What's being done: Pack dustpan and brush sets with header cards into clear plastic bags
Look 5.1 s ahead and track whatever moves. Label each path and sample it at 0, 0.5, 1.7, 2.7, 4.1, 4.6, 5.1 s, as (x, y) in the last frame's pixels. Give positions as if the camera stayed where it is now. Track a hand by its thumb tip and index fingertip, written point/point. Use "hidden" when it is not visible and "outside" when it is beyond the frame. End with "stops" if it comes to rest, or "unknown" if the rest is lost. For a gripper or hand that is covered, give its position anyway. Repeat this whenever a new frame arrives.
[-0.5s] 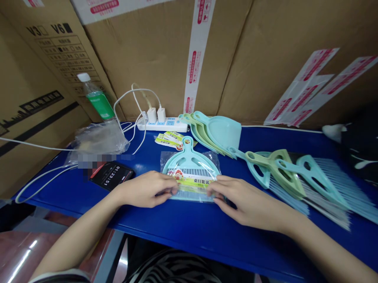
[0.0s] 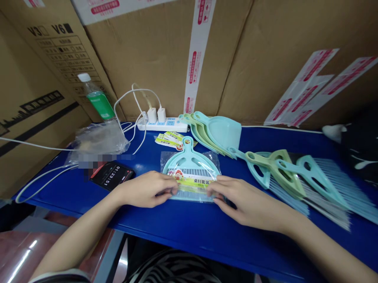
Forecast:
left hand: (170, 194)/(173, 199) (170, 194)/(173, 199) (167, 193)/(176, 192) stops
right hand: (216, 197)/(210, 202) (215, 196)/(210, 202) (212, 189)/(206, 188) (212, 189)/(211, 193) stops

